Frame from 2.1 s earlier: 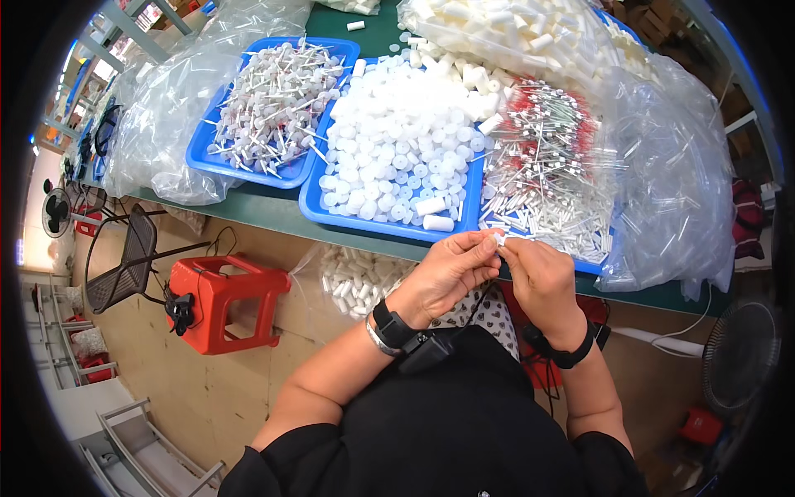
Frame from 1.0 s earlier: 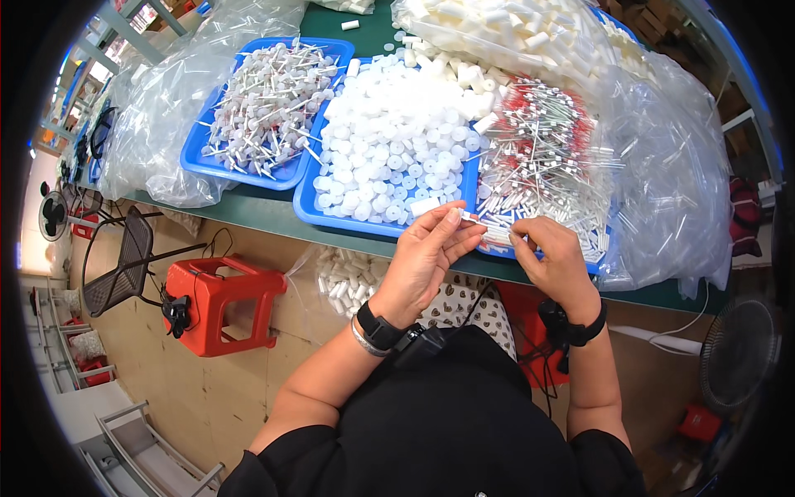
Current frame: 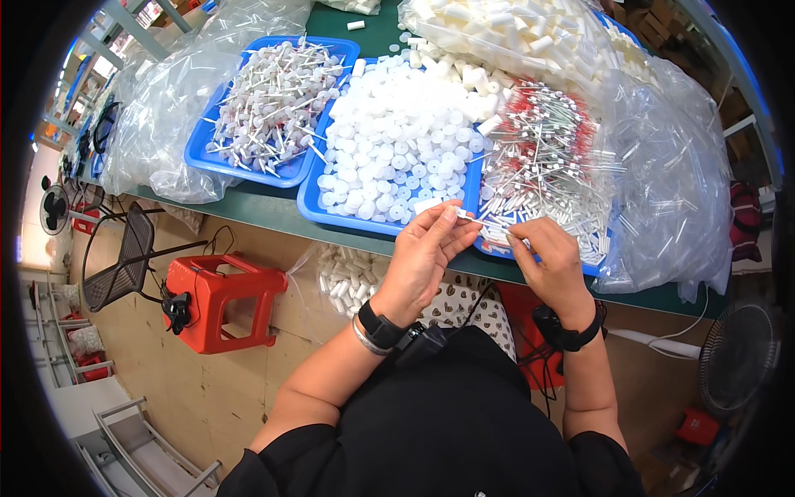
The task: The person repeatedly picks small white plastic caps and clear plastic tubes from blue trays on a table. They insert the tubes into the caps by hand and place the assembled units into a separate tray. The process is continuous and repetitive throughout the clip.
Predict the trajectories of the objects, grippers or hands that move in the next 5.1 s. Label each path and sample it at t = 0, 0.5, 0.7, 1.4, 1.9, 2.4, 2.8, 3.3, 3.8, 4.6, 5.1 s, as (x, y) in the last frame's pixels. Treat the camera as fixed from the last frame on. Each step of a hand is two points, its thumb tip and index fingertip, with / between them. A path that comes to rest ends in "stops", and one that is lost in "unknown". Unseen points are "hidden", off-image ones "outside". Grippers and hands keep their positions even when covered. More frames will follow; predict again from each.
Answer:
white plastic cap with thin stem: (462, 214) (482, 225) (484, 228) hidden hidden hidden hidden hidden hidden hidden hidden
small white tube: (509, 235) (496, 231) (492, 233) hidden hidden hidden hidden hidden hidden hidden hidden
white plastic cap: hidden hidden hidden hidden hidden (455, 198) (490, 215) (502, 215) (525, 222) (516, 224) (516, 224)
thin red-tipped tube: hidden hidden hidden hidden hidden hidden hidden (565, 195) (532, 213) (562, 219) (551, 225)
left hand: (448, 209)/(460, 203) (473, 226)/(482, 213) (478, 231)/(486, 214) (312, 179)/(308, 166) (372, 186)/(370, 180) (447, 197)/(455, 187) (484, 210)/(494, 206) (495, 206)/(505, 204) (521, 214)/(528, 207) (507, 212)/(522, 212) (505, 214)/(522, 212)
right hand: (515, 240)/(518, 236) (503, 238)/(505, 238) (499, 234)/(489, 249) (542, 246)/(543, 233) (540, 233)/(544, 227) (540, 186)/(547, 178) (558, 201)/(560, 192) (574, 204)/(573, 191) (534, 227)/(534, 213) (545, 223)/(549, 216) (545, 221)/(540, 225)

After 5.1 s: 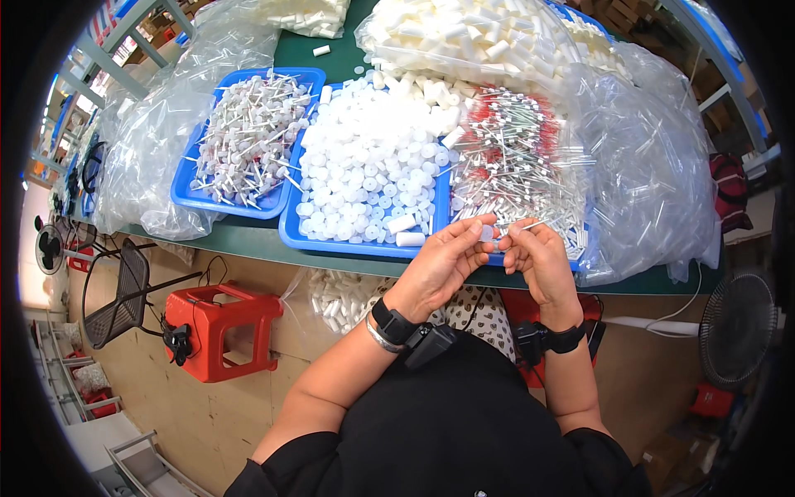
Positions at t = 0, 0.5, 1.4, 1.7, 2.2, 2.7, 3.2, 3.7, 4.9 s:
white plastic cap: (487, 232) (482, 234) (483, 237) (487, 238) (484, 231) (445, 215) (444, 212) (449, 215) (406, 189)
thin red-tipped tube: (523, 229) (523, 229) (506, 249) (496, 243) (489, 236) (460, 223) (462, 220) (468, 223) (426, 199)
left hand: (475, 223)/(493, 219) (470, 223)/(487, 220) (472, 229)/(484, 225) (474, 232)/(485, 227) (472, 227)/(485, 226) (435, 209)/(447, 207) (433, 205)/(445, 205) (440, 210)/(448, 207) (393, 189)/(401, 178)
right hand: (516, 226)/(512, 230) (530, 218)/(520, 225) (494, 249)/(495, 234) (500, 251)/(503, 243) (495, 247)/(495, 241) (496, 233)/(496, 235) (497, 234)/(495, 232) (492, 240)/(495, 231) (489, 225)/(485, 224)

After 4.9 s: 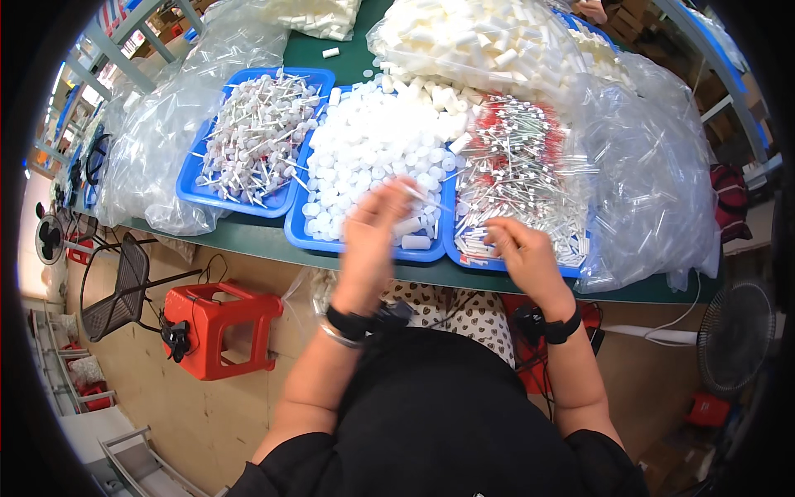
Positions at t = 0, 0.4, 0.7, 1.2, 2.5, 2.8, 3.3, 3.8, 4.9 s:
white plastic cap: hidden hidden hidden (408, 201) (461, 227) (460, 228) (463, 229) (478, 241) (440, 218)
thin red-tipped tube: hidden hidden hidden hidden (492, 244) (498, 244) (485, 247) (482, 252) (455, 227)
left hand: (402, 191)/(409, 181) (286, 134)/(261, 117) (409, 218)/(409, 206) (416, 203)/(410, 195) (447, 221)/(461, 225) (449, 223)/(462, 228) (450, 223)/(464, 229) (468, 239)/(482, 240) (427, 214)/(441, 211)
right hand: (494, 231)/(490, 229) (507, 205)/(506, 200) (522, 215)/(519, 215) (522, 216)/(521, 215) (498, 249)/(503, 248) (501, 250)/(505, 245) (497, 255)/(497, 248) (489, 248)/(481, 253) (496, 242)/(498, 242)

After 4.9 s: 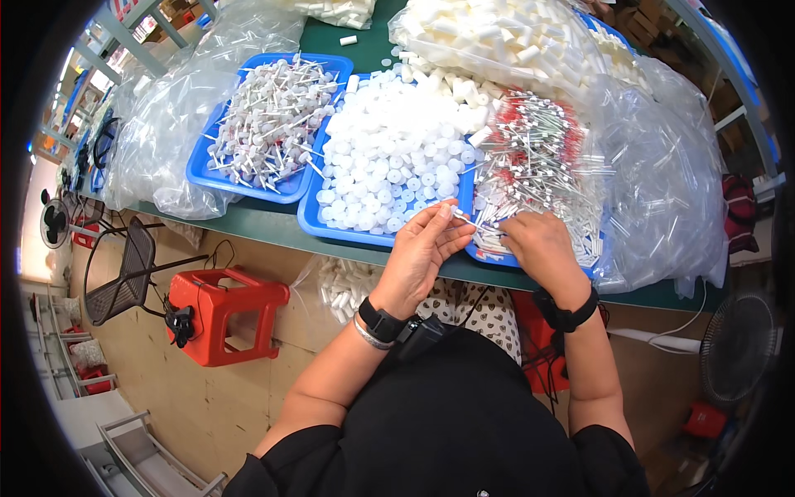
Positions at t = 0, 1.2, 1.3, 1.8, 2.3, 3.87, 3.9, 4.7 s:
white plastic cap: (456, 211) (464, 216) (472, 221) (321, 115) hidden hidden hidden hidden
left hand: (444, 206)/(457, 204) (453, 215)/(463, 208) (462, 221)/(471, 211) (301, 118)/(318, 108) (424, 208)/(423, 195) (460, 216)/(468, 210) (461, 216)/(468, 210) (462, 217)/(474, 215)
right hand: (511, 237)/(513, 237) (502, 240)/(505, 236) (495, 237)/(494, 239) (513, 218)/(510, 211) (509, 227)/(510, 223) (502, 243)/(507, 240) (502, 243)/(507, 240) (506, 241)/(507, 248)

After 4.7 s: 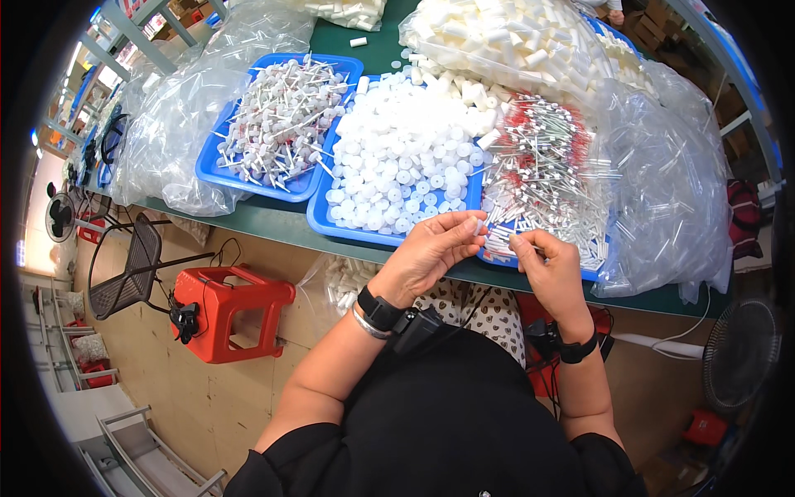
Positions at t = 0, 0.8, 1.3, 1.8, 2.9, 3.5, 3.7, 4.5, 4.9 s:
white plastic cap: (481, 226) (466, 211) (456, 211) (471, 217) hidden hidden hidden hidden hidden
thin red-tipped tube: (509, 239) (478, 219) (474, 219) (484, 226) hidden hidden hidden hidden hidden
white plastic cap: hidden hidden hidden hidden hidden (422, 195) (456, 217) (471, 229) (471, 228)
thin red-tipped tube: hidden hidden hidden hidden hidden (517, 226) (506, 242) (500, 248) (504, 251)
left hand: (471, 219)/(482, 217) (456, 212)/(470, 211) (444, 206)/(456, 205) (460, 213)/(468, 209) (424, 211)/(433, 198) (424, 200)/(426, 188) (447, 205)/(462, 209) (457, 220)/(470, 218) (462, 221)/(472, 217)
right hand: (514, 243)/(514, 250) (520, 224)/(513, 222) (508, 237)/(509, 231) (511, 238)/(515, 232) (516, 217)/(512, 209) (520, 232)/(524, 227) (509, 247)/(510, 242) (507, 250)/(509, 251) (508, 253)/(509, 254)

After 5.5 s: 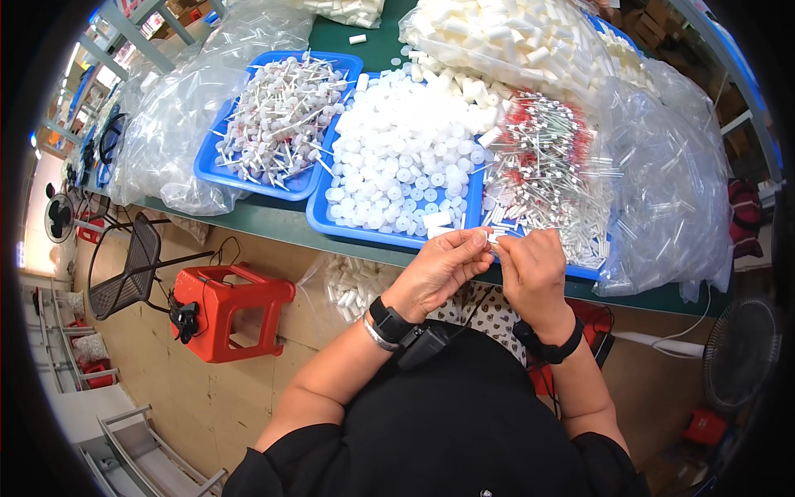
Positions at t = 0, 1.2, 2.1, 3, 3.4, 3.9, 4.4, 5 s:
white plastic cap: (489, 236) (461, 211) (480, 222) hidden hidden hidden hidden hidden
thin red-tipped tube: (494, 242) (476, 220) (490, 228) hidden hidden hidden hidden hidden
white plastic cap: hidden hidden hidden hidden hidden hidden (420, 173) (463, 224)
thin red-tipped tube: hidden hidden hidden hidden hidden (511, 219) (507, 233) (498, 240)
left hand: (476, 234)/(490, 235) (448, 206)/(460, 206) (469, 218)/(476, 212) (408, 183)/(408, 172) (414, 209)/(420, 199) (434, 196)/(436, 182) (424, 182)/(426, 174) (452, 216)/(466, 213)
right hand: (500, 245)/(504, 245) (511, 237)/(515, 234) (504, 235)/(505, 232) (546, 213)/(547, 203) (530, 208)/(533, 204) (516, 224)/(523, 219) (513, 237)/(518, 233) (501, 244)/(508, 244)

